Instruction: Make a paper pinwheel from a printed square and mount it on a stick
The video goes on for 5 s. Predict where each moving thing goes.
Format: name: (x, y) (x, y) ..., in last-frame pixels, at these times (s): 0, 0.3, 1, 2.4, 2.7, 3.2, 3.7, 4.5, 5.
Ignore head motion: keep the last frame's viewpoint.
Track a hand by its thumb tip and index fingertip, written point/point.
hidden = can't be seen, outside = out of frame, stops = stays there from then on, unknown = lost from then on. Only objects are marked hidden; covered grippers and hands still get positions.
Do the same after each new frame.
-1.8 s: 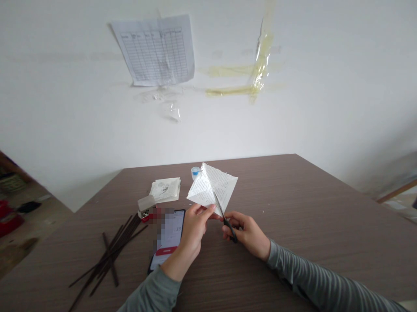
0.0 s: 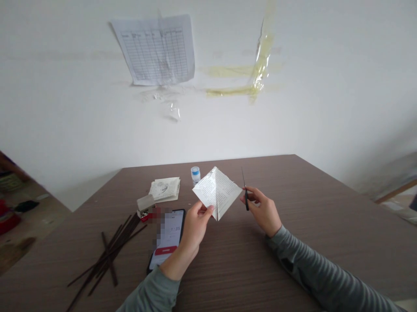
creased printed paper square: (217, 192) (220, 195) (219, 193) (219, 196) (220, 195) (220, 195) (213, 191) (202, 184) (200, 182)
black-handled scissors: (246, 192) (247, 193) (242, 198) (239, 201) (240, 201) (240, 201) (238, 202) (231, 210) (224, 223)
left hand: (217, 204)/(213, 209) (217, 206)/(214, 211) (220, 207)/(215, 206) (225, 208)/(219, 205) (224, 208)/(218, 204) (225, 213)/(221, 209) (220, 209)/(214, 208) (211, 202)/(205, 204) (209, 201)/(203, 202)
right hand: (238, 197)/(240, 191) (239, 198)/(242, 192) (233, 205)/(239, 197) (229, 208)/(235, 201) (229, 206)/(237, 200) (230, 207)/(237, 200) (229, 207)/(233, 200) (223, 215)/(222, 209) (217, 233)/(215, 227)

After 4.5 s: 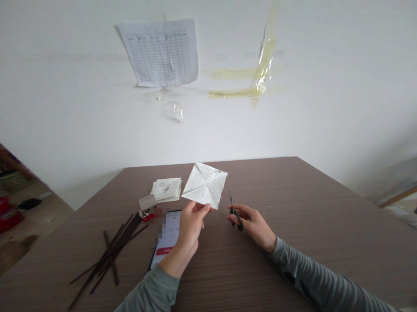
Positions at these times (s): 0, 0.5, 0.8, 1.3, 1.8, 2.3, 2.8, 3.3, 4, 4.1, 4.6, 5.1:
black-handled scissors: (234, 211) (226, 224) (226, 226) (226, 228) (226, 228) (226, 227) (225, 227) stops
left hand: (214, 203)/(207, 205) (212, 201)/(206, 202) (210, 200)/(204, 200) stops
right hand: (225, 216)/(225, 210) (219, 234)/(217, 227) (221, 239)/(217, 232) (221, 242)/(217, 235) (220, 242)/(217, 235) (218, 243)/(217, 234) (218, 243)/(217, 234) (217, 241)/(217, 233) (219, 240)/(217, 232) stops

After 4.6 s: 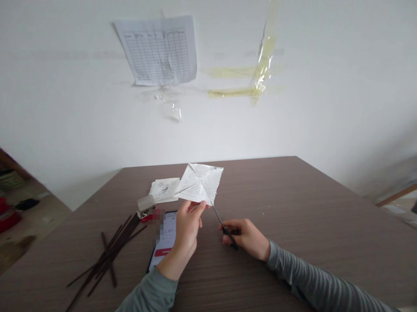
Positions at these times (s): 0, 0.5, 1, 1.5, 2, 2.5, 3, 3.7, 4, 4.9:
left hand: (208, 200)/(203, 200) (208, 201)/(203, 201) (209, 200)/(204, 202) (210, 199)/(203, 202) (210, 199)/(204, 201) (212, 200)/(205, 203) (212, 200)/(205, 203) (214, 199)/(206, 204) (215, 200)/(207, 204) (216, 203)/(208, 207)
right hand: (218, 242)/(216, 235) (217, 240)/(215, 233) (217, 239)/(216, 233) (215, 239)/(217, 234) (216, 239)/(216, 234) (213, 235)/(215, 230) stops

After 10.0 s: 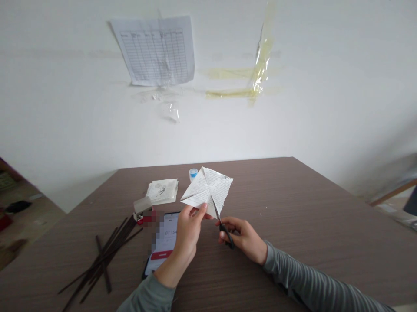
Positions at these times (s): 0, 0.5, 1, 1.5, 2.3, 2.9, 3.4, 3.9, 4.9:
creased printed paper square: (208, 191) (208, 191) (209, 192) (209, 192) (208, 193) (209, 196) hidden hidden (223, 197)
black-handled scissors: (220, 224) (221, 223) (221, 222) (221, 222) (221, 222) (221, 224) (227, 222) (243, 197) (245, 197)
right hand: (212, 238)/(215, 230) (211, 237)/(215, 230) (211, 237)/(214, 229) (211, 236)/(214, 228) (211, 235)/(214, 230) (211, 237)/(214, 232) (220, 231)/(219, 223) (234, 202)/(237, 196) (235, 205)/(238, 197)

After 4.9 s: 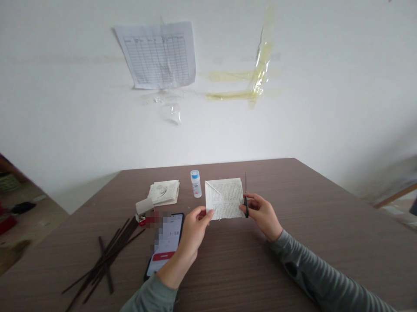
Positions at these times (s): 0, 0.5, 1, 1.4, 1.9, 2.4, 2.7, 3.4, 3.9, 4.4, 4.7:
creased printed paper square: (225, 198) (224, 200) (225, 196) (222, 203) (222, 202) (220, 200) (214, 196) (198, 190) stops
black-handled scissors: (246, 198) (247, 198) (249, 198) (248, 200) (247, 200) (245, 200) (240, 204) (227, 224) (224, 229) stops
left hand: (219, 208)/(213, 216) (219, 206)/(210, 219) (224, 212)/(215, 212) (221, 211)/(215, 211) (226, 215)/(219, 212) (224, 217)/(219, 215) (217, 212)/(212, 213) (205, 205)/(201, 208) (204, 203)/(198, 207) stops
right hand: (236, 206)/(240, 198) (236, 206)/(240, 198) (236, 205)/(243, 198) (235, 206)/(240, 199) (235, 207)/(241, 200) (234, 206)/(241, 198) (231, 207)/(235, 204) (219, 229)/(222, 228) (216, 238)/(220, 235) stops

